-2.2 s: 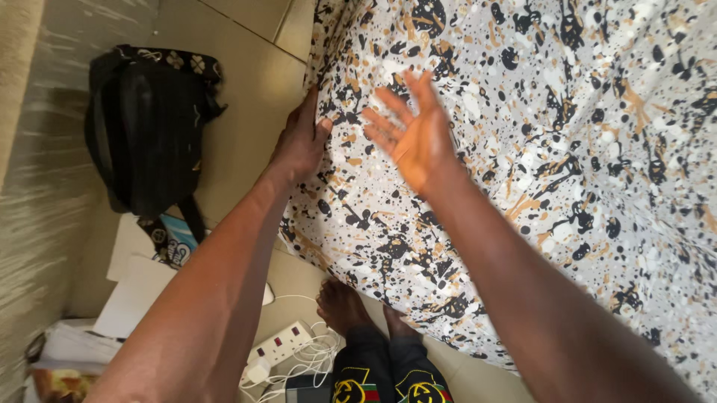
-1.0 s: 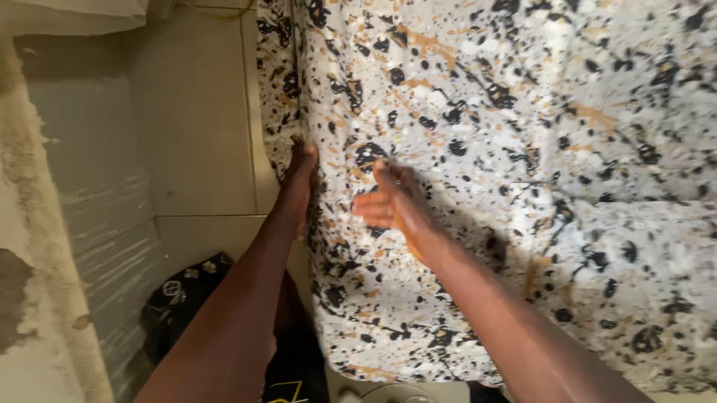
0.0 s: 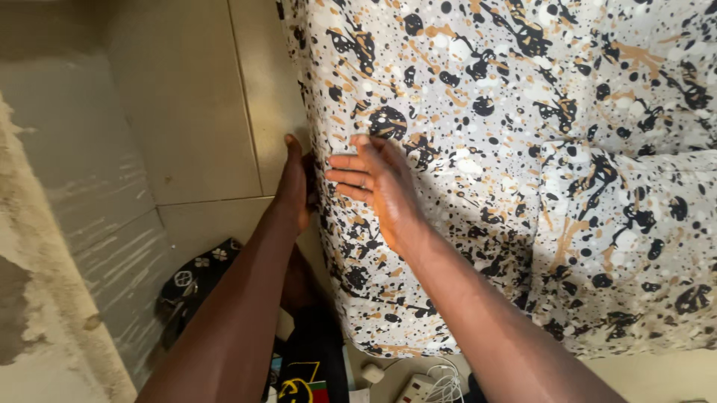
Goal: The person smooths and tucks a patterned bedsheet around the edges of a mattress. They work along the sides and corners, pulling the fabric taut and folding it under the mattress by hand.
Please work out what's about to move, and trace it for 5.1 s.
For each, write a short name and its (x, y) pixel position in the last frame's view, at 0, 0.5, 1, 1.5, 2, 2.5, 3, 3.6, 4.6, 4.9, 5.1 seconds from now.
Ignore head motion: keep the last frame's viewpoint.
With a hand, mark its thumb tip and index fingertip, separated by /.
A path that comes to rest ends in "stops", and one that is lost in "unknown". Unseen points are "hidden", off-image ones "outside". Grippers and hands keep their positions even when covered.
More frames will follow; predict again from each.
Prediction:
splatter-patterned bedsheet: (521, 157) (501, 149) (498, 135) (513, 116) (540, 41) outside (529, 26) (498, 52) (490, 33) (498, 36) (497, 42)
left hand: (289, 137)/(332, 147) (301, 172)/(324, 179) (291, 140)/(328, 144) (314, 101)/(310, 83) outside/(354, 8) outside outside outside outside outside/(324, 33) outside/(328, 36)
right hand: (362, 137)/(352, 142) (353, 150)/(348, 147) (350, 143)/(346, 143) (390, 57)/(403, 47) outside/(421, 12) outside/(425, 21) outside outside outside outside outside

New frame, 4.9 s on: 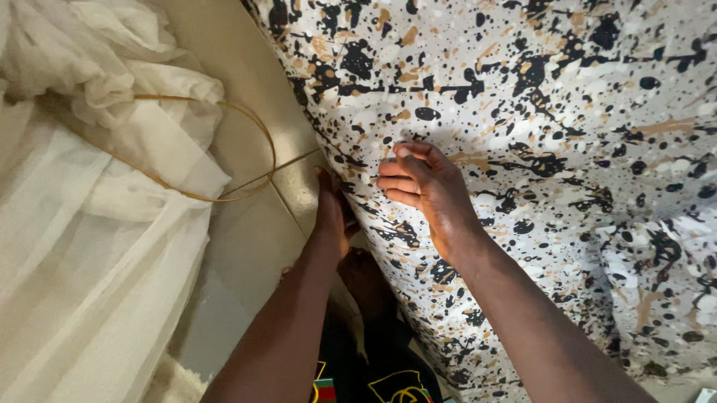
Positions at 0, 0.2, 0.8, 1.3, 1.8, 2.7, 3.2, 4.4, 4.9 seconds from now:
splatter-patterned bedsheet: (521, 151) (519, 144) (529, 111) (537, 44) (503, 27) outside outside outside outside
left hand: (324, 176)/(358, 184) (338, 166)/(360, 179) (254, 33)/(304, 36) outside outside outside outside outside outside
right hand: (402, 153)/(395, 154) (411, 151)/(401, 146) outside outside outside/(354, 1) outside outside outside outside

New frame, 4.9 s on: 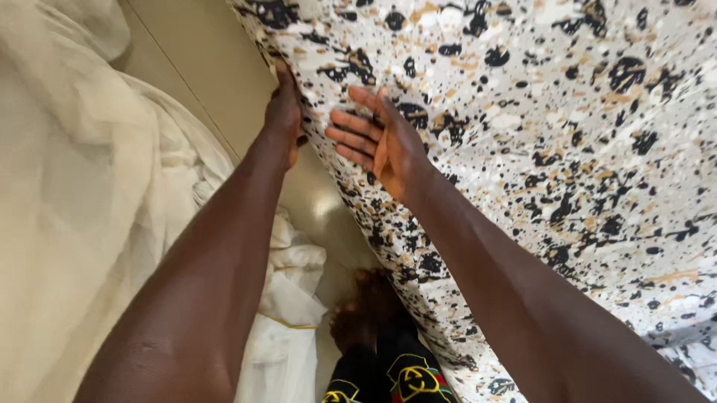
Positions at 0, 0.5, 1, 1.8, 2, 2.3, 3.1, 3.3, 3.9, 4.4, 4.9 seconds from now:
splatter-patterned bedsheet: (515, 146) (516, 125) (518, 124) (527, 146) (523, 150) (523, 149) (538, 142) (546, 131) (527, 189) (532, 175) (545, 175)
left hand: (281, 64)/(301, 78) (282, 109)/(295, 108) (284, 115)/(313, 117) (290, 119)/(297, 125) (262, 115)/(278, 108) (275, 107)/(301, 105) (294, 78)/(311, 86) (287, 72)/(303, 76) (269, 137)/(303, 125) (235, 72)/(273, 63) (244, 60)/(278, 69)
right hand: (387, 95)/(353, 93) (401, 58)/(369, 67) (407, 69)/(371, 74) (396, 58)/(353, 52) (382, 65)/(339, 60) (391, 76)/(351, 76) (420, 103)/(389, 107) (422, 99)/(384, 106) (395, 137)/(344, 139) (391, 103)/(337, 118) (383, 89)/(334, 109)

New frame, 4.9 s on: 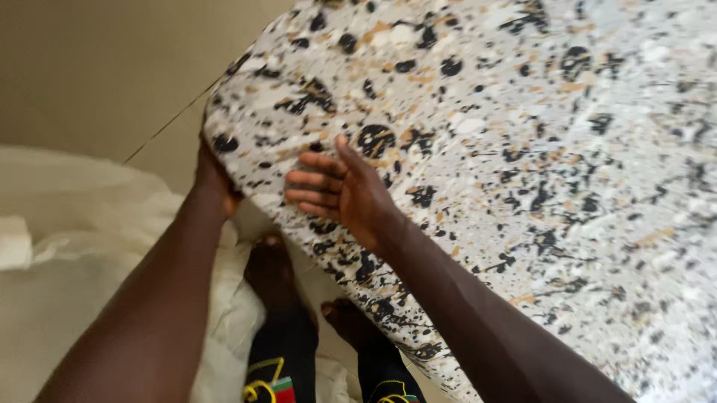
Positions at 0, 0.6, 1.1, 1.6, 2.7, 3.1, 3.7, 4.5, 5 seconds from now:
splatter-patterned bedsheet: (504, 174) (516, 165) (541, 151) (598, 169) (593, 91) (554, 106) (548, 134) (517, 82) (485, 80)
left hand: (200, 118)/(235, 116) (215, 86)/(247, 102) (255, 43)/(262, 43) (321, 54)/(298, 18) outside outside outside outside outside/(422, 6)
right hand: (346, 136)/(301, 154) (337, 115)/(307, 132) (355, 52)/(332, 75) (460, 57)/(435, 79) outside/(441, 67) outside/(447, 60) (446, 24)/(434, 76) (422, 10)/(440, 74) outside/(441, 63)

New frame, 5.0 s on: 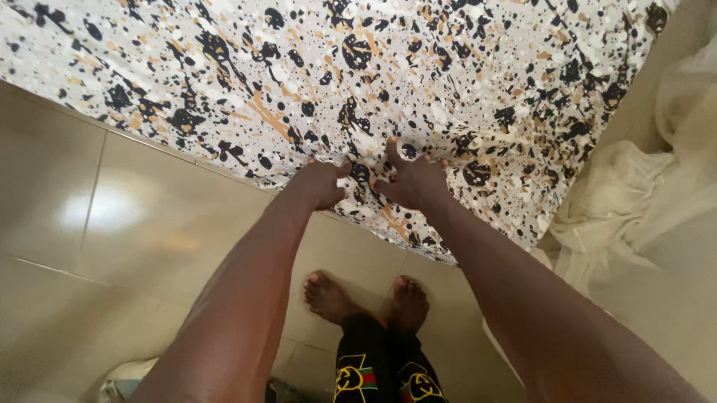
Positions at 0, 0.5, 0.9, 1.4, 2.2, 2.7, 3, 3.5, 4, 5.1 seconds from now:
splatter-patterned bedsheet: (375, 90) (378, 118) (353, 144) (342, 149) (304, 129) (305, 128) (313, 119) (284, 99) (214, 89) (166, 67)
left hand: (343, 195)/(349, 165) (336, 210)/(345, 171) (325, 206)/(321, 217) (288, 215)/(287, 212) (242, 171)/(241, 166) (223, 135)/(234, 139) (214, 146)/(218, 165) (182, 142)/(190, 156) (109, 116)/(124, 136) (19, 90)/(34, 103)
right hand: (371, 186)/(389, 137) (390, 238)/(386, 194) (373, 233)/(373, 237) (358, 231)/(358, 231) (315, 203)/(312, 205) (284, 185)/(275, 193) (279, 181)/(264, 188) (264, 179)/(257, 188) (180, 145)/(173, 158) (106, 130)/(117, 141)

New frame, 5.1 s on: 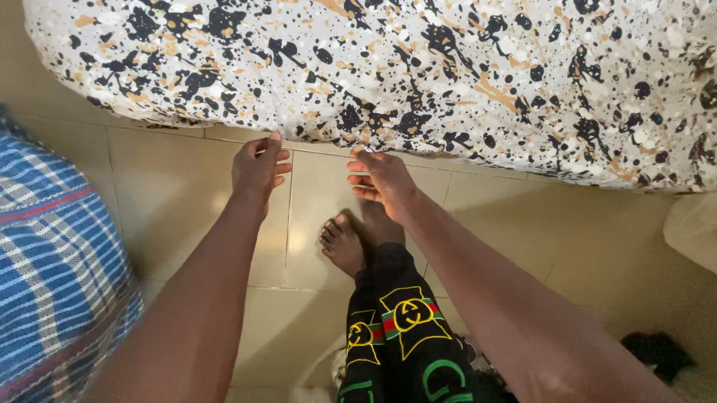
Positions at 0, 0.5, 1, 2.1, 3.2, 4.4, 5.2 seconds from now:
splatter-patterned bedsheet: (403, 73) (400, 55) (396, 40) (321, 37) outside outside outside
left hand: (278, 135)/(278, 144) (280, 129)/(279, 147) (234, 119)/(238, 136) (102, 108)/(101, 112) (65, 27)/(61, 40) outside outside
right hand: (359, 152)/(353, 160) (342, 145)/(335, 164) (320, 135)/(308, 155) (212, 116)/(210, 131) (107, 69)/(115, 59) outside outside

